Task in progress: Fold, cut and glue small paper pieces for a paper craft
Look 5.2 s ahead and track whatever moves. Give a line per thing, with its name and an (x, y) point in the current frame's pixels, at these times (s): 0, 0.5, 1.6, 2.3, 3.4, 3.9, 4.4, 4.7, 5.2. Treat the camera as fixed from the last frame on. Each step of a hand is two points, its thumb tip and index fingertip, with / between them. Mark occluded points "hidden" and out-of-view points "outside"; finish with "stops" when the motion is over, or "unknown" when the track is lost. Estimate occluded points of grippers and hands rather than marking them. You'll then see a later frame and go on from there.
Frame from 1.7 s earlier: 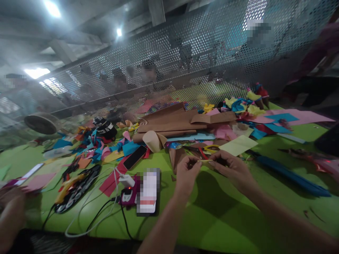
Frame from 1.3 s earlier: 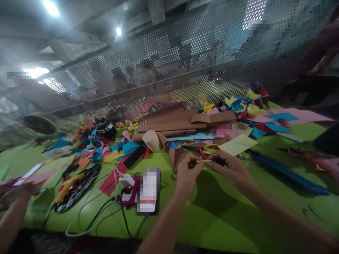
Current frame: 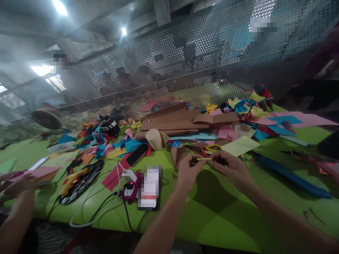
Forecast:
small folded yellow paper piece: (204, 159) (201, 156) (200, 152) (199, 151) (200, 153) (201, 155) (193, 150) (195, 152) (198, 154)
left hand: (207, 161)/(202, 160) (205, 155)/(199, 156) (202, 152)/(196, 153) (202, 152)/(196, 152) (203, 153)/(197, 155) (203, 155)/(197, 156) (195, 151)/(191, 152) (197, 151)/(192, 153) (199, 154)/(194, 155)
right hand: (208, 161)/(211, 162) (204, 160)/(207, 163) (204, 156)/(204, 156) (204, 155)/(206, 158) (205, 156)/(204, 156) (204, 160)/(204, 158) (197, 153)/(199, 156) (198, 154)/(200, 157) (264, 109)/(262, 104)

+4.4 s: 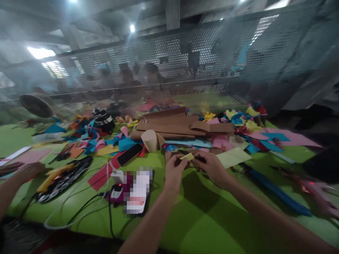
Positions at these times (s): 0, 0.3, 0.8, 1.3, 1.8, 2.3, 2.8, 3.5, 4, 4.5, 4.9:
small folded yellow paper piece: (188, 157) (189, 158) (192, 161) (194, 163) (196, 164) (200, 166) stops
left hand: (190, 158)/(185, 158) (191, 158)/(186, 159) (193, 161)/(189, 162) (196, 162)/(190, 162) (197, 166)/(195, 165) (198, 167)/(196, 167) (199, 170)/(198, 169) stops
right hand: (191, 159)/(193, 163) (192, 161)/(194, 164) (260, 125)/(258, 119) outside (198, 165)/(199, 161) (201, 167)/(203, 169) stops

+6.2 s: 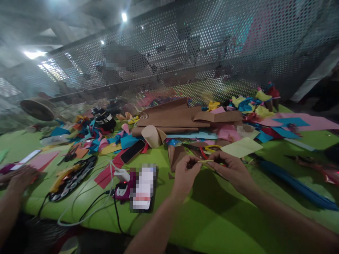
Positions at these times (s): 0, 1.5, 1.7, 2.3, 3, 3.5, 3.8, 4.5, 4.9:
right hand: (207, 161)/(209, 164) (204, 163)/(207, 164) (204, 162)/(207, 165) (204, 163)/(203, 163) (205, 161)/(207, 164) (206, 161)/(207, 164) (205, 162)/(206, 165) (206, 163)/(205, 159) (205, 165)/(200, 163)

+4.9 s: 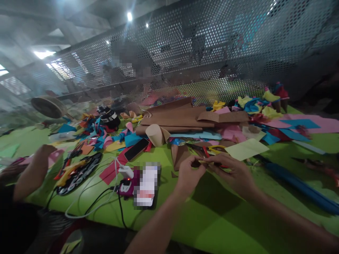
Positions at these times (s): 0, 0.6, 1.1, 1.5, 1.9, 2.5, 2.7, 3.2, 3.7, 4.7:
left hand: (205, 165)/(206, 163) (205, 164)/(205, 163) (205, 162)/(205, 162) (204, 161)/(203, 161) (203, 160)/(203, 161) (200, 157)/(199, 160) (202, 158)/(200, 159) (203, 158)/(201, 161) (205, 160)/(202, 163) (208, 166)/(206, 167)
right hand: (209, 165)/(204, 162) (209, 164)/(205, 158) (209, 160)/(209, 163) (210, 159)/(211, 163) (210, 158)/(211, 162) (208, 161)/(210, 164) (208, 160)/(209, 164) (207, 162)/(212, 168) (209, 161)/(212, 168) (212, 158)/(212, 161)

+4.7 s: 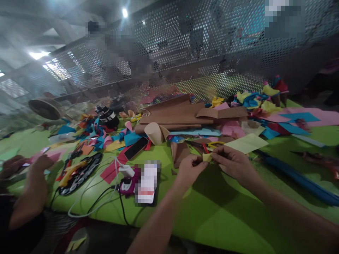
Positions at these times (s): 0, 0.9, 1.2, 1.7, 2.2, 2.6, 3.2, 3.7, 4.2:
small folded yellow paper piece: (207, 157) (196, 153) (196, 153) (189, 149) (184, 147) (184, 148) (185, 147) (193, 152) (201, 154)
pale yellow paper sheet: (246, 144) (254, 141) (255, 140) (242, 145) (236, 146) (244, 142) (242, 136) (238, 140) (238, 140)
orange pencil: hidden hidden hidden hidden hidden hidden (238, 146) (234, 147) (206, 160)
left hand: (207, 162)/(205, 164) (198, 154)/(195, 156) (201, 155)/(195, 156) (195, 151)/(189, 149) (191, 149)/(183, 146) (191, 149)/(184, 148) (192, 149)/(186, 148) (199, 153)/(195, 152) (208, 161)/(201, 158)
right hand: (211, 154)/(211, 157) (220, 145)/(219, 143) (224, 145)/(221, 143) (240, 133)/(240, 131) (234, 142)/(230, 143) (247, 152)/(247, 153) (239, 149)/(240, 148) (231, 149)/(229, 147) (217, 161)/(207, 160)

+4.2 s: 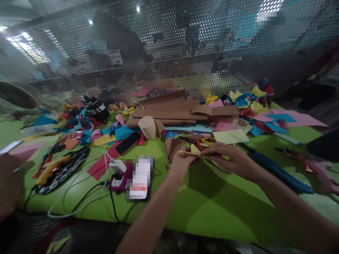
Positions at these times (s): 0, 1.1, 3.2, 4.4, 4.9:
small folded yellow paper piece: (195, 150) (209, 164) (200, 153) (204, 156) (208, 158)
orange pencil: (200, 155) (204, 166) (204, 161) (205, 164) (206, 163)
left hand: (202, 156)/(195, 153) (215, 173)/(211, 171) (209, 156)/(202, 159) (210, 157)/(204, 160) (213, 160)/(208, 161)
right hand: (210, 156)/(201, 155) (206, 153)/(207, 157) (255, 160)/(252, 147) (214, 167)/(206, 167) (213, 164)/(214, 167)

